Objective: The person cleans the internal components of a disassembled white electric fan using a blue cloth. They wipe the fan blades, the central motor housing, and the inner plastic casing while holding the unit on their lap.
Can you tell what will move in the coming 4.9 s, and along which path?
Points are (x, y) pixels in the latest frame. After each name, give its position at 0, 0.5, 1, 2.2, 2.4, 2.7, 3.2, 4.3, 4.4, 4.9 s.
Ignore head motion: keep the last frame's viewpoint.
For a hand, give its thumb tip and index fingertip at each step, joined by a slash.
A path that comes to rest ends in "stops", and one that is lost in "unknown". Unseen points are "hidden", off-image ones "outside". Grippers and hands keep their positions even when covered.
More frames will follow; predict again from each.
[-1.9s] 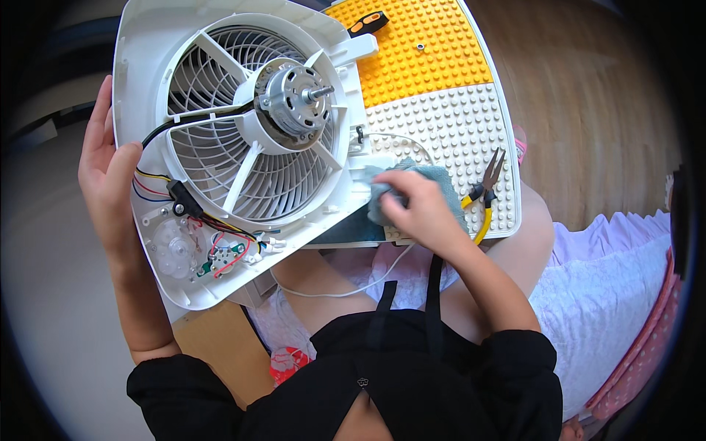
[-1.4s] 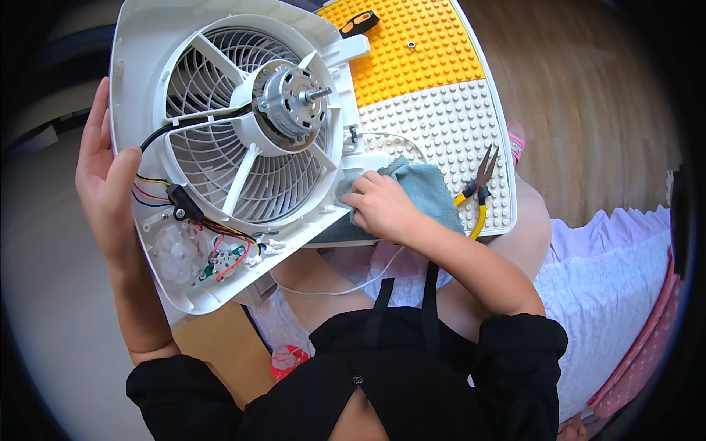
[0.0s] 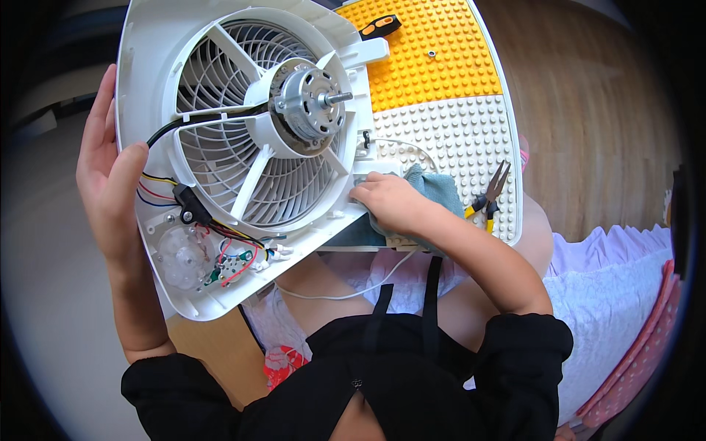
blue cleaning cloth: (428, 196) (433, 209) (438, 185) (435, 192) (436, 191) (438, 189) (440, 190) (447, 193) (442, 188) (452, 192)
right hand: (372, 208)/(365, 201) (437, 170)/(425, 167) (455, 108)/(449, 95) (370, 196)/(365, 193) (370, 204)/(368, 200) (369, 197)/(371, 195) (371, 195)/(374, 195) (389, 180)/(385, 174) (374, 176)/(368, 169) (407, 176)/(403, 173)

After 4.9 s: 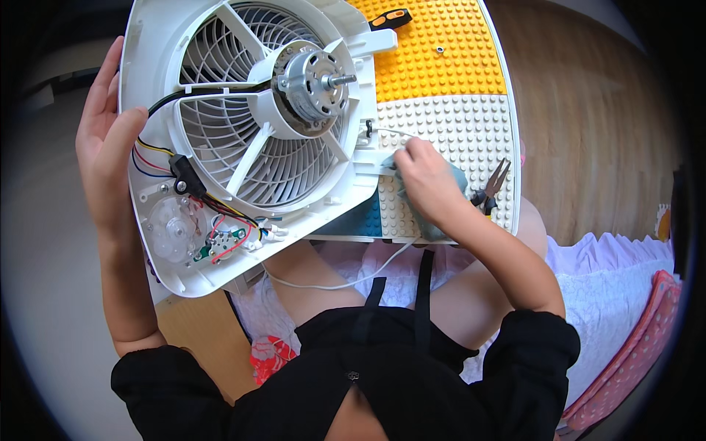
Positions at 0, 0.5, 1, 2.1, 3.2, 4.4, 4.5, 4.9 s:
blue cleaning cloth: (450, 185) (434, 186) (427, 191) (381, 211) (409, 208) (421, 191) (417, 191) (285, 219)
left hand: (141, 109)/(132, 48) (142, 111)/(127, 47) (140, 110)/(129, 47) (140, 99)/(128, 46) (131, 108)/(123, 67) (139, 98)/(132, 53) (140, 96)/(133, 50) (149, 87)/(136, 36)
right hand: (406, 167)/(402, 163) (370, 202)/(357, 200) (367, 221)/(351, 205) (380, 203)/(367, 180) (363, 148)/(341, 131) (355, 184)/(338, 171) (347, 196)/(328, 182) (278, 225)/(250, 199)

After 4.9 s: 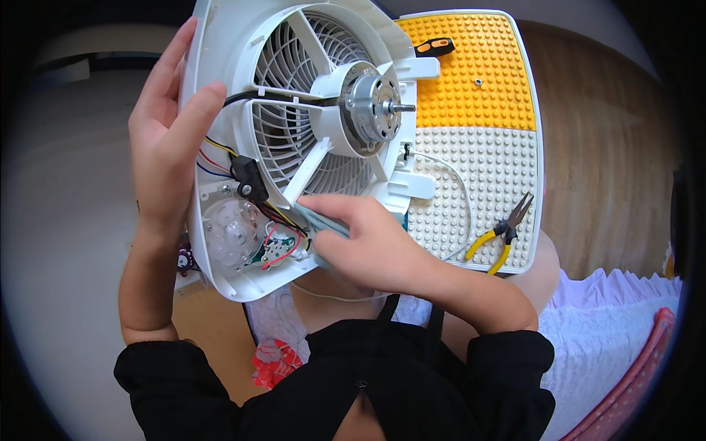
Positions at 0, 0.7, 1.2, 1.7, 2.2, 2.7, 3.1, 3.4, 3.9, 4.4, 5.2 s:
white electric fan housing with motor: (302, 126) (303, 121) (288, 119) (305, 111) (303, 121) (297, 124) (293, 122) (294, 122) (292, 101) (322, 113) (305, 111)
blue cleaning cloth: (329, 232) (446, 198) (465, 197) (529, 133) (506, 132) (419, 133) (397, 149) (383, 110) (488, 128) (504, 137) (463, 137)
left hand: (216, 86)/(200, 30) (204, 89)/(192, 38) (191, 113)/(191, 53) (191, 99)/(189, 42) (203, 112)/(196, 45) (197, 127)/(187, 58) (193, 126)/(190, 60) (197, 122)/(193, 55) (202, 97)/(219, 14) (221, 105)/(254, 2) (216, 108)/(248, 5)
right hand: (323, 236)/(295, 208) (452, 158)/(446, 145) (493, 173)/(485, 166) (538, 124)/(533, 116) (502, 123)/(507, 105) (422, 132)/(406, 109) (404, 149)/(385, 132) (400, 126)/(386, 112) (494, 100)/(481, 99) (519, 116)/(519, 126) (458, 129)/(447, 107)

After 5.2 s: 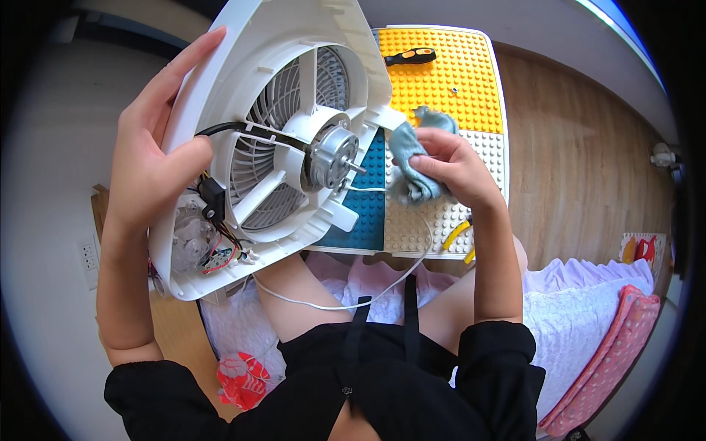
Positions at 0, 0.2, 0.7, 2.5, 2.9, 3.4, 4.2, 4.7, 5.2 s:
white electric fan housing with motor: (274, 150) (269, 147) (265, 147) (294, 139) (296, 135) (293, 136) stops
blue cleaning cloth: (417, 161) (395, 160) (406, 159) (396, 149) (398, 151) (406, 155) (408, 152) (403, 156) (400, 152)
left hand: (190, 145)/(224, 36) (190, 144)/(222, 33) (197, 159)/(231, 38) (204, 153)/(234, 41) (205, 152)/(232, 37) (205, 148)/(206, 41) (189, 151)/(202, 43) stops
right hand: (413, 155)/(403, 132) (394, 123)/(392, 103) (365, 111)/(354, 99) (368, 108)/(386, 106) (383, 111)/(395, 113) (356, 133)/(362, 127) (346, 148)/(346, 136) (344, 163)/(341, 138) (344, 153)/(342, 128)

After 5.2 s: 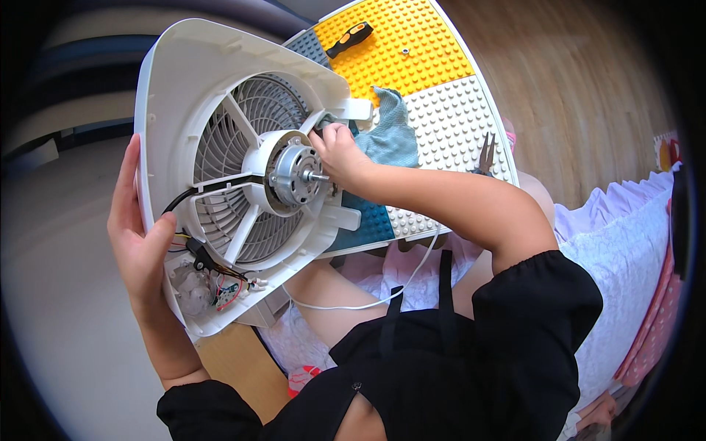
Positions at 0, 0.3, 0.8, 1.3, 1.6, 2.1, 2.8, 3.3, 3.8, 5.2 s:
blue cleaning cloth: (385, 136) (384, 136) (387, 131) (389, 129) (386, 128) (389, 128) (427, 121) (425, 118) (400, 157) (386, 172)
left hand: (164, 222)/(140, 139) (166, 223)/(142, 138) (163, 217)/(142, 131) (160, 212)/(138, 129) (163, 208)/(133, 130) (157, 214)/(136, 131) (162, 203)/(136, 129) (157, 208)/(141, 128) (158, 211)/(138, 130) (157, 204)/(134, 126)
right hand: (331, 157)/(320, 135) (333, 149)/(317, 128) (336, 149)/(332, 136) (326, 160)/(323, 156) (327, 164)/(321, 161) (326, 151)/(325, 147) (448, 93)/(432, 89) (412, 127)/(409, 108) (398, 122)/(385, 133) (326, 189)/(322, 178)

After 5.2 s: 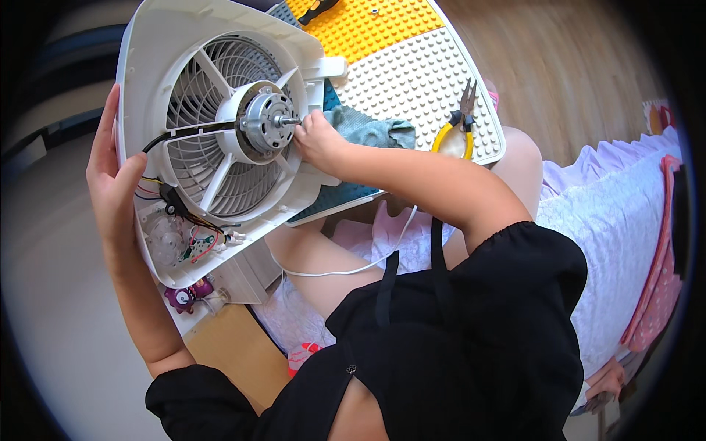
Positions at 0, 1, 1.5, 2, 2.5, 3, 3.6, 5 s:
white electric fan housing with motor: (217, 132) (210, 136) (208, 137) (196, 148) (188, 155) (194, 150) (193, 152) (185, 159)
blue cleaning cloth: (368, 130) (357, 137) (337, 162) (331, 167) (331, 176) (281, 233) (272, 229) (362, 160)
left hand: (139, 155)/(120, 91) (137, 163)/(123, 91) (137, 161)/(124, 91) (144, 154)/(132, 80) (147, 150)/(130, 78) (140, 153)/(130, 81) (141, 153)/(126, 82) (131, 138)/(117, 86)
right hand: (310, 150)/(305, 141) (314, 151)/(298, 143) (318, 161)/(309, 144) (301, 198)/(279, 185) (300, 198)/(281, 183) (254, 219)/(237, 207) (269, 217)/(250, 206) (370, 124)/(357, 121)

